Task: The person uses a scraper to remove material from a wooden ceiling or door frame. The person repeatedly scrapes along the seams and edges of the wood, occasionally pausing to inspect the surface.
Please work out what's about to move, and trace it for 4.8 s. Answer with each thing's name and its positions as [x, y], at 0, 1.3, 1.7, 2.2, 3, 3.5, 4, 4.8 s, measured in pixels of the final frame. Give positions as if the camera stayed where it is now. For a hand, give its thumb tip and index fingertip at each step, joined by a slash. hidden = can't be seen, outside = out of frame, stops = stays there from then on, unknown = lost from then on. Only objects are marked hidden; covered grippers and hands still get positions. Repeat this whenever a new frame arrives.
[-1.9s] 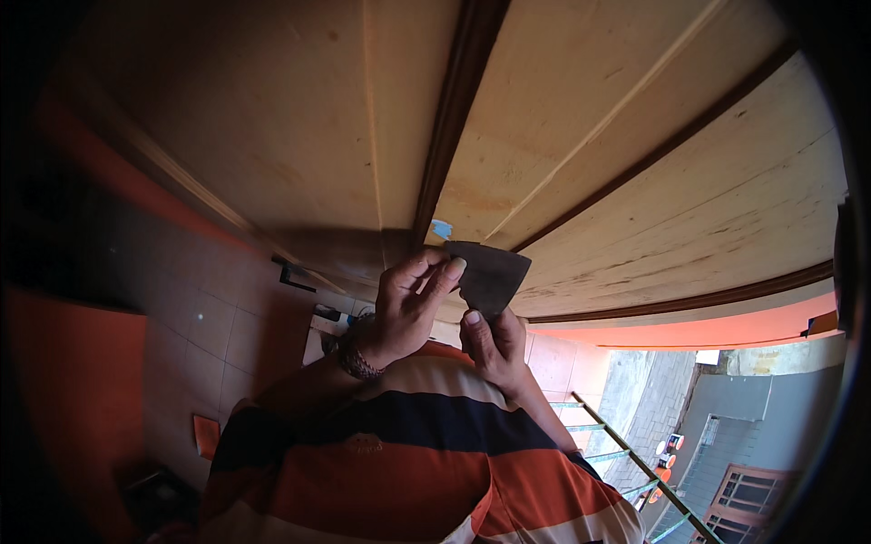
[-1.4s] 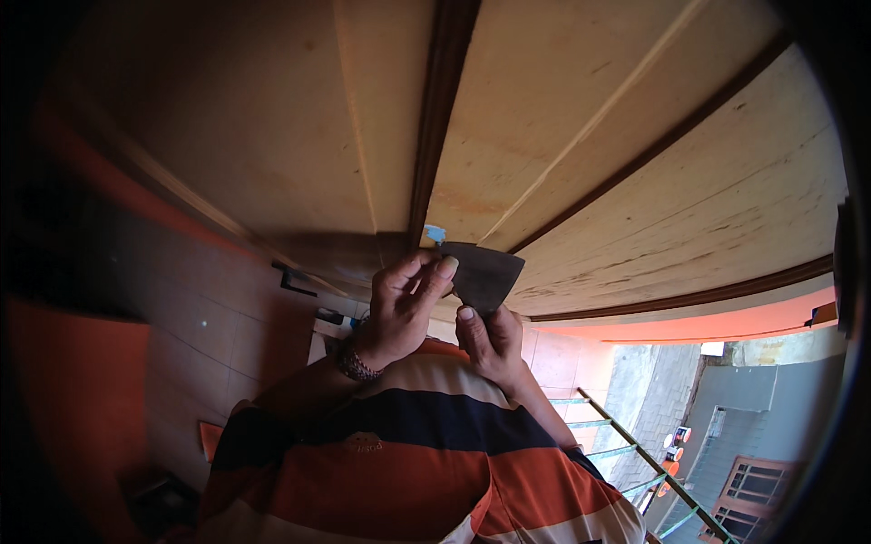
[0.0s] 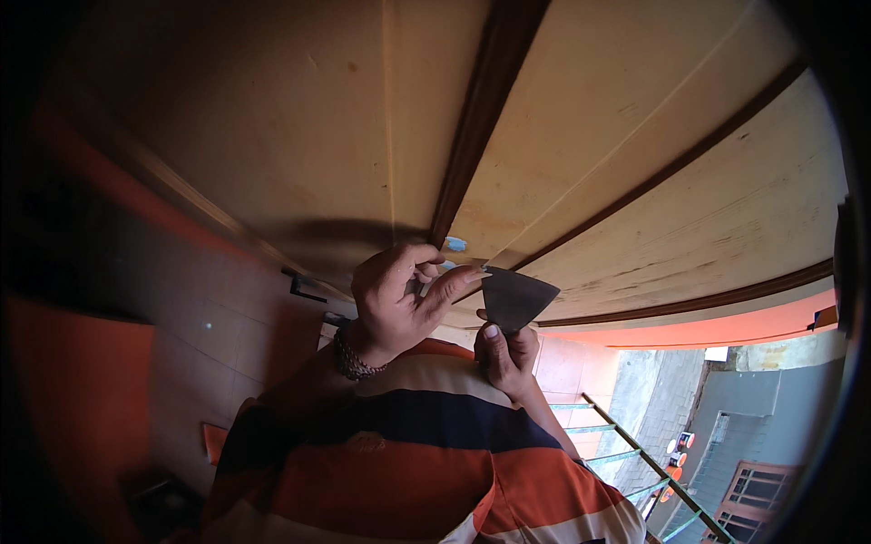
metal scraper with wooden handle: [513, 307] [489, 290] [482, 293] [493, 291] [473, 294] [477, 289] [479, 293] [483, 293]
left hand: [467, 275]/[446, 258] [465, 265]/[465, 270] [455, 270]/[459, 271] [462, 287]/[458, 281] [454, 277]/[449, 279] [455, 270]/[445, 279] [459, 276]/[448, 283] [459, 273]/[452, 283]
right hand: [488, 328]/[476, 319] [465, 308]/[454, 297] [456, 310]/[445, 297] [462, 312]/[448, 296] [451, 305]/[435, 298] [458, 295]/[442, 301] stops

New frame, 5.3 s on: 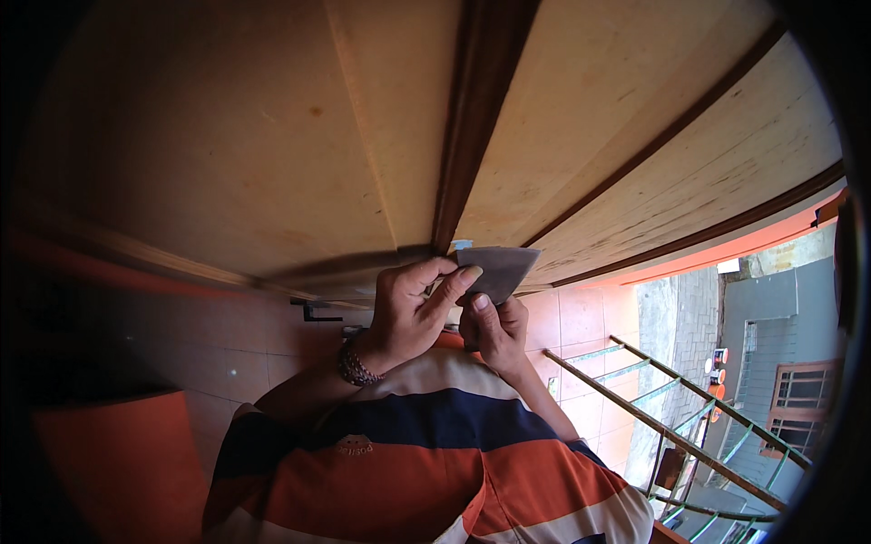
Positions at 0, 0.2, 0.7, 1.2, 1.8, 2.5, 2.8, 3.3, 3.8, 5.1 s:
metal scraper with wooden handle: [497, 283] [495, 284] [485, 291] [460, 297] [462, 292] [468, 284] stops
left hand: [470, 273]/[463, 281] [468, 274]/[463, 281] [452, 286]/[452, 292] [452, 285]/[455, 277] [452, 280]/[453, 265] [455, 271]/[457, 262] [456, 271]/[459, 258] [458, 269]/[457, 259] [455, 270]/[456, 261] [449, 268]/[446, 271]
right hand: [478, 296]/[460, 299] [476, 298]/[458, 300] [470, 307]/[452, 310] [453, 307]/[450, 301] [453, 302]/[458, 301] [457, 296]/[463, 297] [458, 296]/[464, 293] [459, 293]/[463, 291] [455, 298]/[461, 294] [462, 292]/[467, 280]

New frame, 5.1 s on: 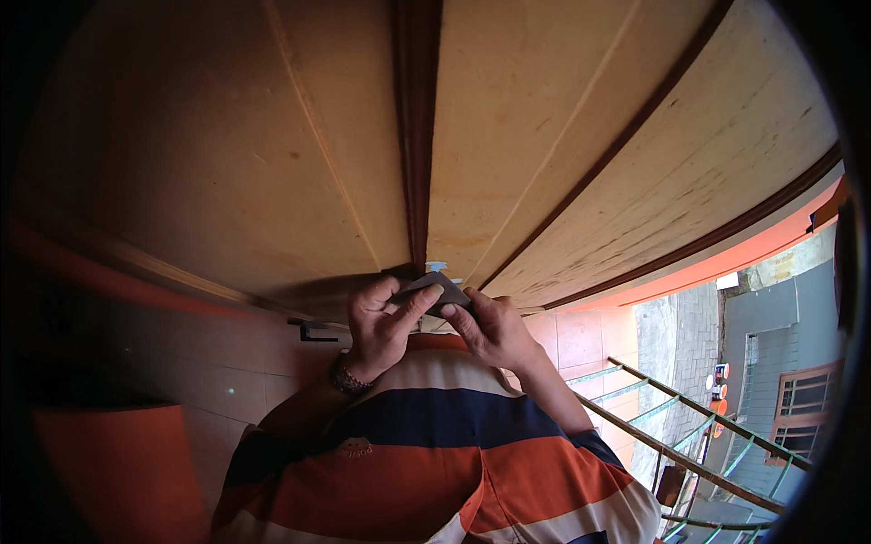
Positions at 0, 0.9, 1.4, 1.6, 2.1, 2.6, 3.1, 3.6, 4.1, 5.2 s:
metal scraper with wooden handle: [449, 299] [456, 290] [460, 297] [454, 298] [445, 294] [449, 281] [446, 285] [437, 292] [443, 317] [466, 318]
left hand: [431, 290]/[429, 293] [431, 287]/[416, 308] [435, 277]/[435, 293] [439, 277]/[437, 289] [434, 285]/[435, 294] [437, 287]/[444, 288] [438, 290]/[445, 282] [435, 299]/[444, 284] [433, 313]/[428, 319] [438, 309]/[437, 308]
right hand: [445, 313]/[451, 302] [456, 305]/[466, 297] [467, 309]/[474, 300] [458, 309]/[462, 302] [448, 303]/[460, 305] [455, 293]/[475, 299] [450, 289]/[459, 297] [445, 273]/[447, 290] [449, 312]/[448, 309] [473, 312]/[457, 296]

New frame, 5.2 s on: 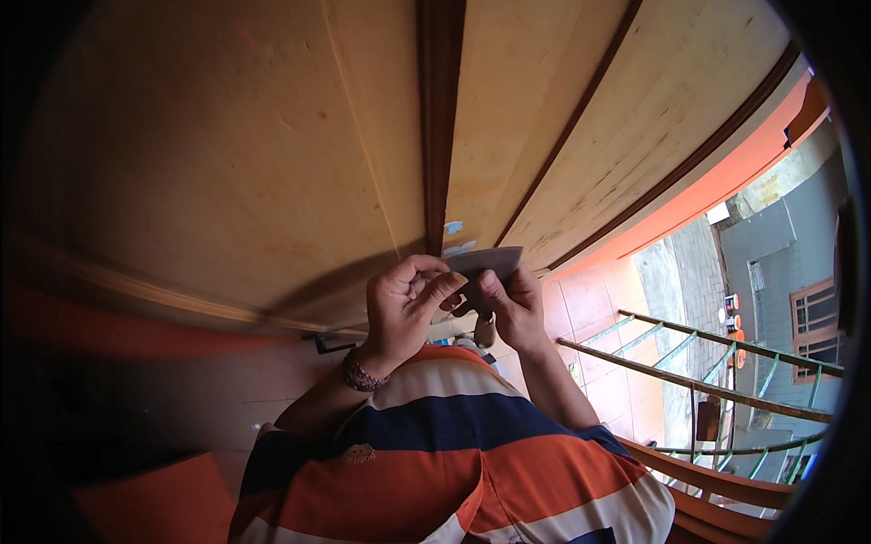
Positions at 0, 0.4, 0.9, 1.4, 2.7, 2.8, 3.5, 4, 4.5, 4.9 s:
metal scraper with wooden handle: [483, 279] [478, 259] [480, 255] [478, 254] [487, 260] [481, 256] [476, 255] [474, 254] [472, 252] [475, 269]
left hand: [455, 274]/[454, 274] [452, 253]/[450, 260] [449, 253]/[447, 259] [446, 252]/[444, 257] [455, 262]/[454, 269] [451, 257]/[449, 258] [443, 255]/[444, 258] [440, 253]/[439, 255] [437, 250]/[437, 255] [440, 264]/[440, 256]
right hand: [489, 270]/[470, 261] [467, 256]/[462, 247] [468, 251]/[465, 246] [468, 248]/[464, 242] [475, 259]/[469, 251] [468, 254]/[464, 248] [460, 257]/[457, 247] [459, 256]/[456, 245] [457, 250]/[456, 240] [455, 278]/[453, 264]

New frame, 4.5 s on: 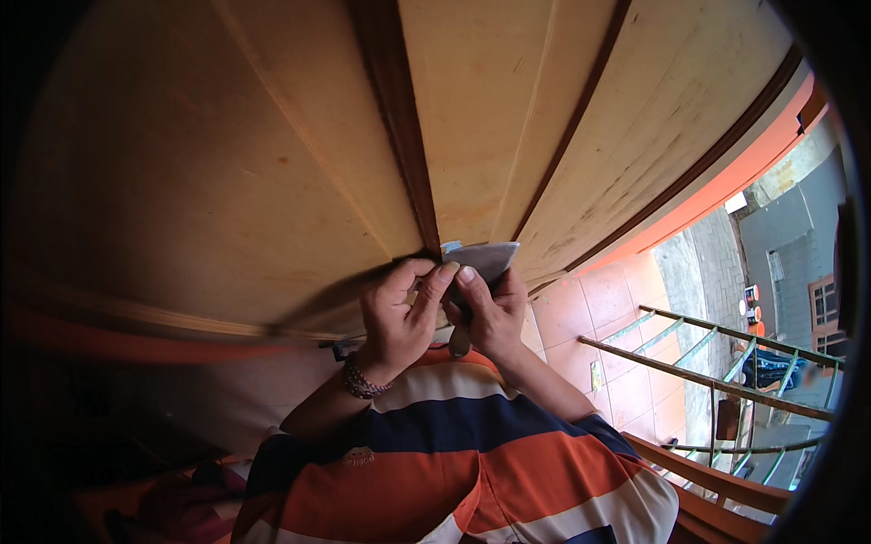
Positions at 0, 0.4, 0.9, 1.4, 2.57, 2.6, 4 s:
metal scraper with wooden handle: [480, 269] [484, 287] [497, 270] [498, 266] [494, 262] [495, 263] [498, 268]
right hand: [465, 268]/[465, 256] [464, 296]/[462, 281] [486, 267]/[481, 261] [482, 264]/[478, 259] unknown

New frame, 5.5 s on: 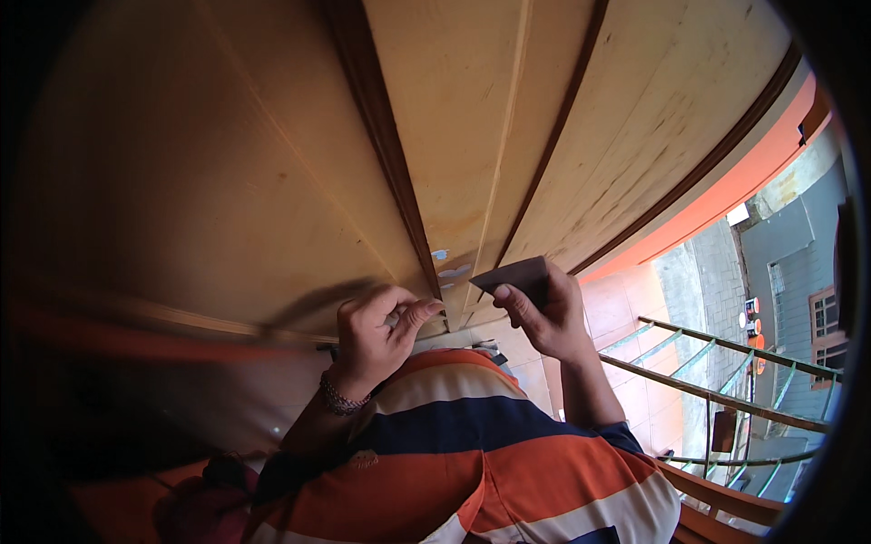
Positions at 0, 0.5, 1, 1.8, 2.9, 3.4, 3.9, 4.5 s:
metal scraper with wooden handle: [521, 282] [506, 318] [557, 291] [560, 252] [560, 254] [565, 259] [551, 261] [559, 261]
left hand: [431, 297]/[415, 299] [450, 317]/[447, 321] [484, 317]/[475, 306] [573, 327]/[499, 255] unknown
right hand: [496, 293]/[507, 280] [528, 334]/[546, 310] [529, 306]/[531, 288] [511, 259]/[500, 234] [510, 265]/[498, 237] [509, 268]/[498, 238] [492, 267]/[479, 241] [510, 261]/[498, 237]

